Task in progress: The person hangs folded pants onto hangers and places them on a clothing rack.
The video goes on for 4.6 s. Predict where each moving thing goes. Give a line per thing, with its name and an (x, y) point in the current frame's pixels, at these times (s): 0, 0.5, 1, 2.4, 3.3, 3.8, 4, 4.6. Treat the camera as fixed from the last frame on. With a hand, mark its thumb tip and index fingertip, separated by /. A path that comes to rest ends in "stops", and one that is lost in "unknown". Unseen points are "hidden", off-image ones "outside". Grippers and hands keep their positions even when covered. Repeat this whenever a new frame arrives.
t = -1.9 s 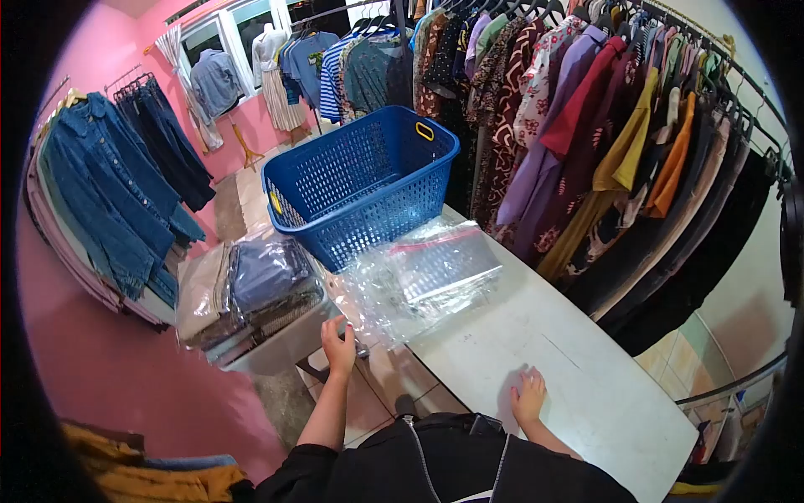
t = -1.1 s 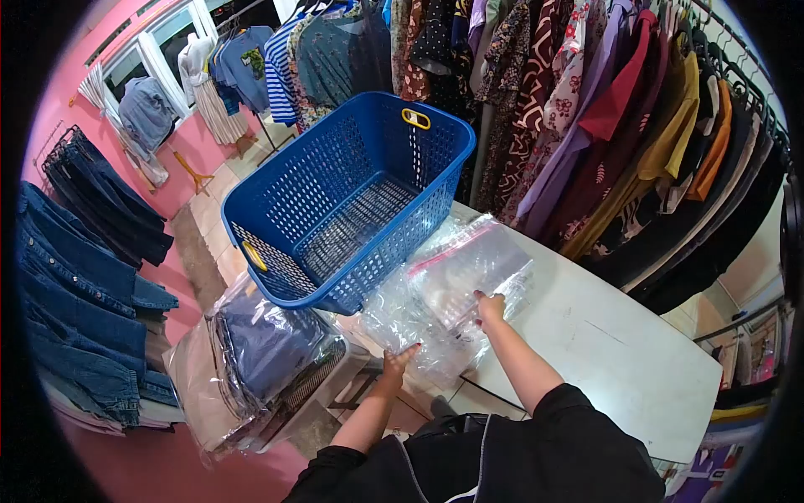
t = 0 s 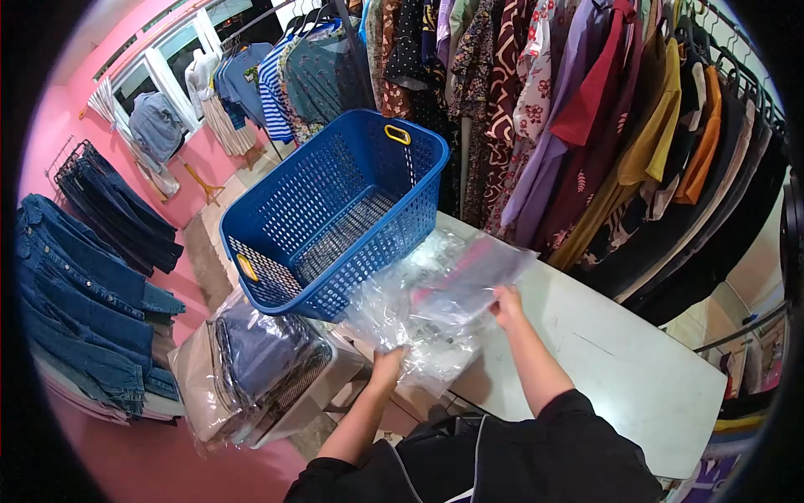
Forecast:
blue plastic laundry basket: (334, 216) (334, 216) (334, 216) (334, 216) (334, 216) (333, 221) (363, 234) (532, 346)
bundle of clear plastic bags: (412, 314) (409, 274) (214, 103) (290, 153) (328, 239) stops
pack of plastic bags with pink strip: (475, 279) (578, 326) (437, 182) (316, 235) hidden hidden hidden hidden
left hand: (407, 347)/(407, 340) (367, 300)/(362, 272) (135, 177)/(144, 150) (262, 153)/(277, 147) (234, 237)/(239, 220) (255, 271)/(233, 259) (269, 286)/(247, 260) (372, 353)/(382, 293)
right hand: (495, 289)/(498, 286) (611, 327)/(605, 316) (499, 180)/(488, 163) (435, 230)/(433, 228) (396, 215)/(417, 204) (387, 223)/(414, 212) (424, 256)/(451, 247) (585, 450)/(575, 445)

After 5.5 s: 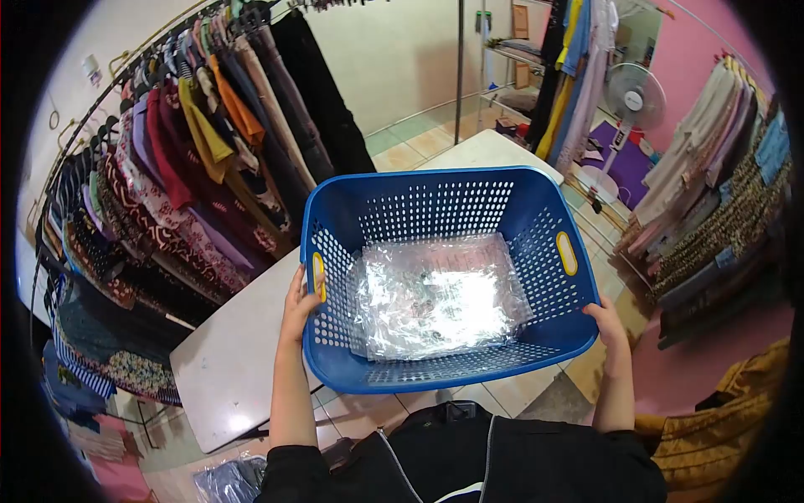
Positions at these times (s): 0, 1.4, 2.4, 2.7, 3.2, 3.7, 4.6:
blue plastic laundry basket: (446, 279) (538, 305) (477, 290) stops
beige pants: outside outside outside outside outside outside (250, 394)
clear plastic garment bag: outside outside outside outside outside outside (255, 398)
left hand: (318, 295)/(304, 262) (435, 332)/(400, 295) (426, 323)/(400, 299) (359, 376)/(341, 369) outside outside (218, 365)/(214, 364)
right hand: (586, 310)/(581, 296) (552, 349)/(557, 351) (537, 334)/(536, 337) (513, 314)/(512, 316) (416, 366)/(412, 364) (387, 387)/(385, 386) (371, 321)/(369, 325)

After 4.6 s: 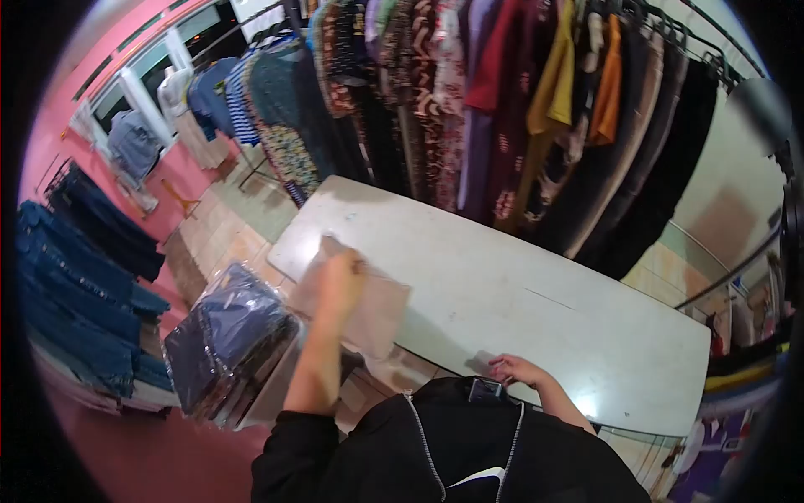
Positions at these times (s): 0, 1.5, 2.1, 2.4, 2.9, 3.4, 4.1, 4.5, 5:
beige pants: (354, 299) (566, 342) (588, 344) stops
clear plastic garment bag: (354, 299) (439, 305) (468, 303) (464, 317) (445, 356) (486, 451) (551, 446) (542, 441) (532, 435)
left hand: (362, 266)/(359, 260) (395, 304)/(381, 296) (456, 313)/(454, 296) (484, 348)/(492, 326) (492, 413)/(499, 391) (537, 416)/(540, 406) (542, 383)/(552, 360) stops
right hand: (496, 369)/(491, 365) (619, 360)/(630, 357) (543, 353)/(558, 330) (477, 391)/(501, 352) (453, 427)/(471, 410) (534, 480)/(533, 476) (595, 451)/(596, 458) (561, 415)/(565, 415) (557, 440)/(554, 438)

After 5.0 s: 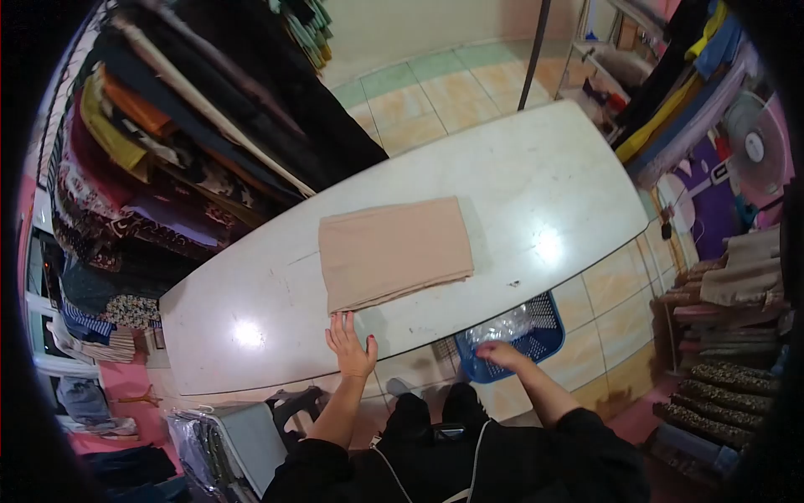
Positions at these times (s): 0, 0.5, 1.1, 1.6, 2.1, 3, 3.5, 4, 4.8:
beige pants: (396, 253) (391, 249) (321, 273) (317, 272) (225, 274) (98, 198) (321, 266) (346, 259) (344, 271)
left hand: (370, 339)/(348, 314) (338, 339)/(330, 319) (229, 331)/(231, 331) (254, 330)/(245, 320) (176, 228)/(171, 214) unknown
right hand: (477, 351)/(478, 347) (447, 247)/(458, 238) (366, 267)/(386, 244) (402, 235)/(411, 220) (163, 245)/(162, 222) unknown

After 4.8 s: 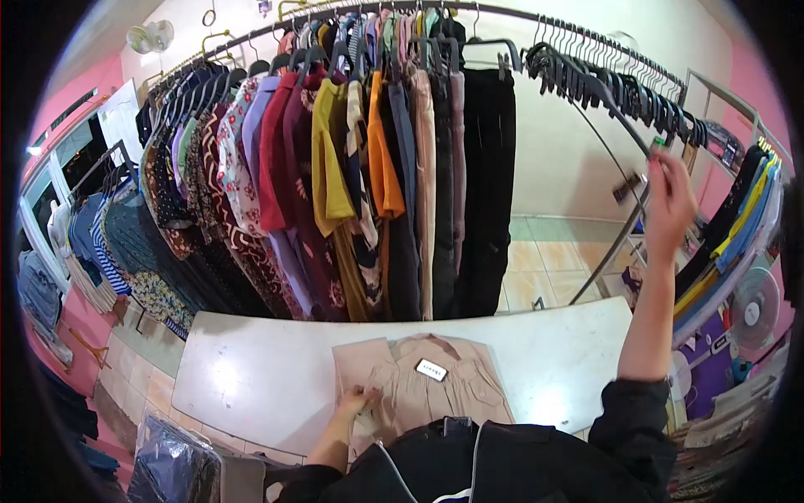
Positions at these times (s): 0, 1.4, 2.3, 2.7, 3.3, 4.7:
beige pants: (425, 387) (410, 399) (414, 410) (417, 413) (423, 402) (425, 408)
black clip hanger: (601, 107) (465, 405) (436, 371) (437, 370) (432, 358) (417, 354)
left hand: (373, 390)/(365, 391) (375, 391)/(367, 383) (388, 403)/(385, 393) (389, 406)/(385, 396) (387, 391)/(386, 396) (358, 393)/(361, 395)
right hand: (659, 164)/(656, 150) (414, 418)/(416, 398) (403, 384)/(398, 375) (399, 382)/(397, 373) (400, 405)/(396, 396) (486, 362)/(489, 359)

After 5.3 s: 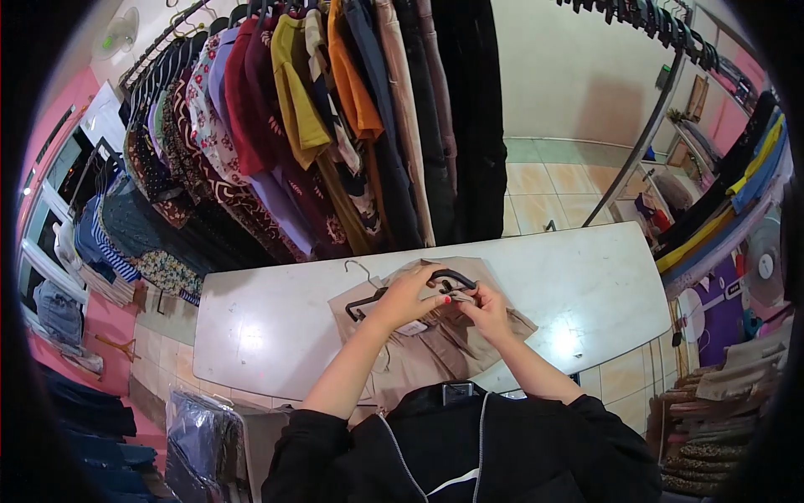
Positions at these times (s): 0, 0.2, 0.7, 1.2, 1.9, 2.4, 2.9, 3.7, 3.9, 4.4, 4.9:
beige pants: (430, 342) (434, 341) (433, 340) (430, 348) (438, 351) (599, 208) (600, 165) (513, 100) (489, 97) (480, 84) (492, 94)
black clip hanger: (396, 292) (402, 293) (399, 291) (400, 301) (421, 281) (688, 66) outside outside outside outside outside
black pants on a hanger: (480, 126) (480, 126) (480, 126) (480, 126) (480, 126) (480, 126) (480, 126) (417, 84) (404, 85) (438, 79) (438, 79)
left hand: (444, 298)/(445, 272) (450, 295)/(451, 280) (444, 292)/(448, 278) (445, 303)/(454, 276) (481, 304)/(516, 239) (467, 263)/(451, 225) (536, 170)/(523, 153) (416, 166)/(409, 164) (390, 160)/(382, 160) (426, 281)/(427, 254) (398, 322)/(374, 304)
right hand: (461, 305)/(462, 298) (463, 310)/(466, 303) (465, 310)/(468, 301) (466, 279)/(454, 301) (496, 287)/(493, 281) (783, 215)/(772, 207) (724, 75)/(720, 94) outside outside outside outside

